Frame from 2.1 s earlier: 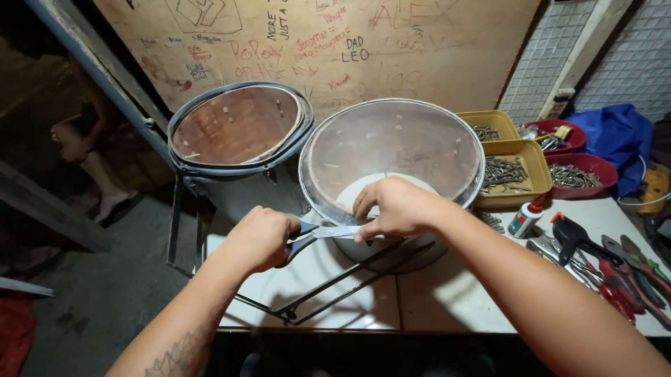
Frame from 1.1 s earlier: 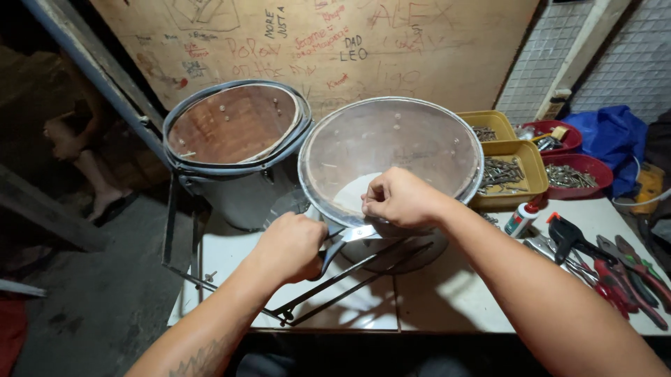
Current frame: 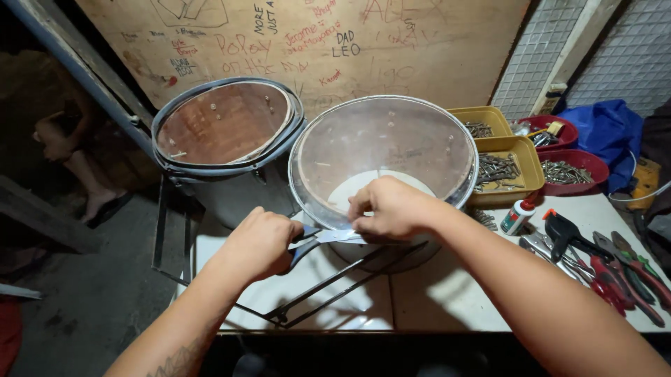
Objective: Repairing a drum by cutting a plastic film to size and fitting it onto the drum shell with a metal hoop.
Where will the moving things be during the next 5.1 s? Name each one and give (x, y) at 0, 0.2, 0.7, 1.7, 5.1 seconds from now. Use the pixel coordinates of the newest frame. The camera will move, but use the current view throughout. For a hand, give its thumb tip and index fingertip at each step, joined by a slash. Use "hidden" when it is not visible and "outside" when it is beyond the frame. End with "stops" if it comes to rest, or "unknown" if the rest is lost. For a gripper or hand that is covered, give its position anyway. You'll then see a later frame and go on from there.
scissors with blue-grey handles: (317, 237) (330, 240) (340, 246) (308, 242) (633, 249)
left hand: (280, 254)/(284, 249) (298, 254)/(301, 253) (318, 251)/(317, 251) (277, 259)/(276, 257) unknown
right hand: (354, 226)/(354, 225) (355, 217)/(357, 217) (358, 213)/(362, 213) (353, 223)/(355, 205) (580, 271)/(588, 265)

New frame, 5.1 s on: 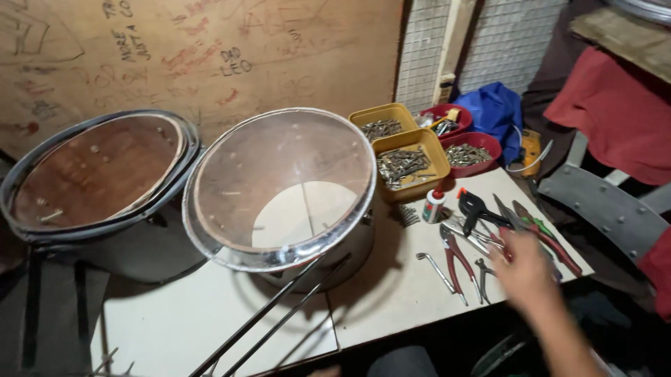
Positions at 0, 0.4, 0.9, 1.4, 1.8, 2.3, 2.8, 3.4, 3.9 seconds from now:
scissors with blue-grey handles: (518, 227) (518, 250) stops
clear plastic drumhead: (281, 188) (281, 188) (281, 189) (275, 204) (274, 104) (314, 215) (327, 221) (317, 222) (315, 225)
metal drum hoop: (102, 173) (102, 173) (102, 173) (102, 173) (102, 173) (102, 173) (99, 173) (95, 163) (80, 139)
right hand: (490, 251)/(496, 242) (427, 302)/(376, 317) (388, 301)/(376, 308) (345, 319)/(339, 313) (357, 308)/(348, 257) (381, 286)/(403, 251) (404, 283)/(400, 253) (407, 307)/(397, 292) (406, 301)/(393, 288)

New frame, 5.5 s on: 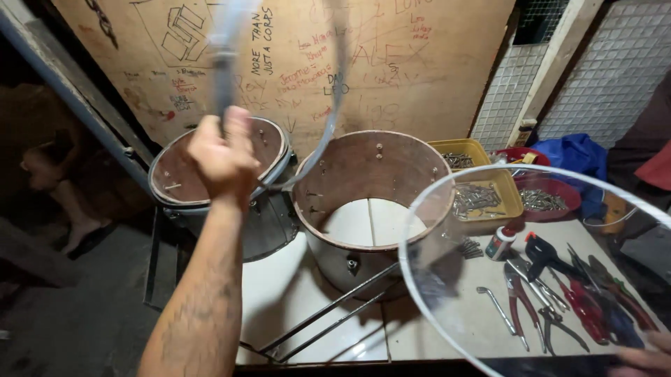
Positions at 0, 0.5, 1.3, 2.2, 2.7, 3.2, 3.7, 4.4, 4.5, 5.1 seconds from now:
clear plastic drumhead: hidden hidden (394, 217) (375, 227) (377, 225) stops
metal drum hoop: (279, 79) (381, 239) (352, 236) (353, 226) (361, 225) (356, 223) (358, 224) (356, 224) (354, 224) (362, 224)
left hand: (240, 111)/(241, 135) (340, 310)/(325, 304) (325, 307)/(300, 276) (332, 312)/(309, 282) (325, 300)/(280, 260) (319, 297)/(279, 256) (318, 292)/(280, 257) (302, 275)/(270, 251) (304, 275)/(270, 252) (304, 279)/(272, 257)

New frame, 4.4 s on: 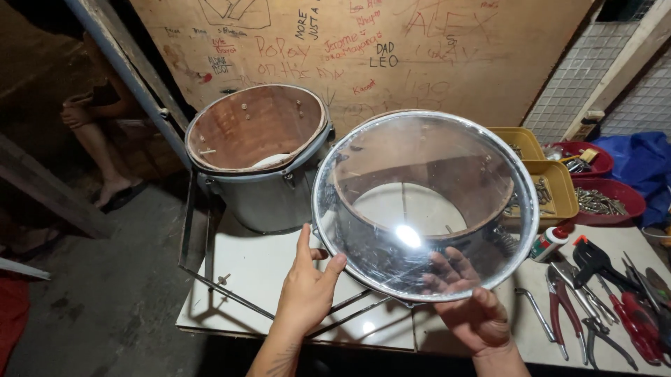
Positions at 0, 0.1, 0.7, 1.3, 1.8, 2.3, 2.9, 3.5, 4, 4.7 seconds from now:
clear plastic drumhead: (426, 205) (424, 206) (420, 206) (418, 205) (415, 206) (408, 203) (405, 205) (418, 217) (418, 217) (423, 200)
metal drum hoop: (425, 208) (423, 209) (420, 209) (418, 208) (415, 208) (407, 205) (404, 206) (417, 218) (417, 218) (423, 202)
left hand: (340, 255)/(305, 227) (342, 255)/(305, 228) (340, 259)/(305, 233) (346, 266)/(326, 229) (346, 267)/(329, 230) (347, 269)/(329, 234) (346, 273)/(324, 235) (338, 269)/(324, 231) (338, 266)/(327, 236) (365, 271)/(344, 239)
right hand: (477, 293)/(447, 251) (469, 299)/(443, 253) (469, 299)/(434, 269) (459, 290)/(454, 287) (506, 281)/(465, 266) (454, 282)/(442, 279) (440, 280)/(438, 281) (514, 267)/(486, 264) (518, 255)/(504, 269) (419, 287)/(411, 274)

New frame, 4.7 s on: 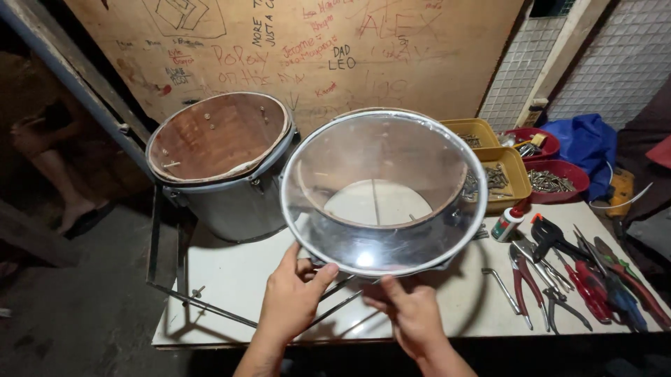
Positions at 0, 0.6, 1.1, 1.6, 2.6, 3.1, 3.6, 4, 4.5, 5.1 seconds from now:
clear plastic drumhead: (384, 193) (363, 197) (363, 197) (361, 206) (366, 208) (378, 243) (388, 245) (402, 250) (433, 124) (415, 161)
metal drum hoop: (384, 195) (363, 199) (363, 199) (361, 208) (366, 208) (378, 243) (388, 245) (402, 250) (433, 124) (415, 161)
left hand: (331, 266)/(311, 238) (308, 259)/(297, 245) (308, 261)/(298, 248) (270, 247)/(276, 248) (268, 252)/(275, 242) (256, 253)/(274, 267) (281, 279)/(293, 289) (294, 271)/(302, 287) (232, 207)/(244, 195) (274, 173)/(270, 146)
right hand: (386, 276)/(380, 265) (449, 240)/(436, 237) (439, 239)/(435, 243) (479, 212)/(456, 219) (489, 206)/(455, 216) (506, 194)/(482, 218) (521, 192)/(493, 220) (539, 199)/(500, 228) (638, 141)/(581, 151) (556, 116)/(531, 110)

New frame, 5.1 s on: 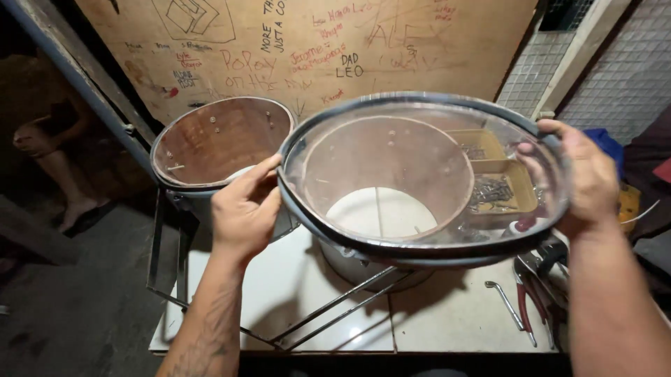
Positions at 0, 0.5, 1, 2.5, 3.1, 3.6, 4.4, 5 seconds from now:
clear plastic drumhead: (423, 176) (391, 174) stops
metal drum hoop: (423, 176) (391, 174) stops
left hand: (280, 184)/(277, 157) (308, 185)/(298, 170) (303, 187)/(297, 170) (288, 180)/(286, 175) (304, 187)/(299, 174) (305, 192)/(305, 197) (287, 197)/(297, 179) (282, 200)/(299, 184)
right hand: (567, 135)/(541, 127) (482, 165)/(483, 152) (506, 170)/(493, 161) (477, 192)/(485, 176) (476, 193)/(478, 176) (483, 173)/(479, 158) (483, 171)/(478, 158) (485, 166)/(480, 154)

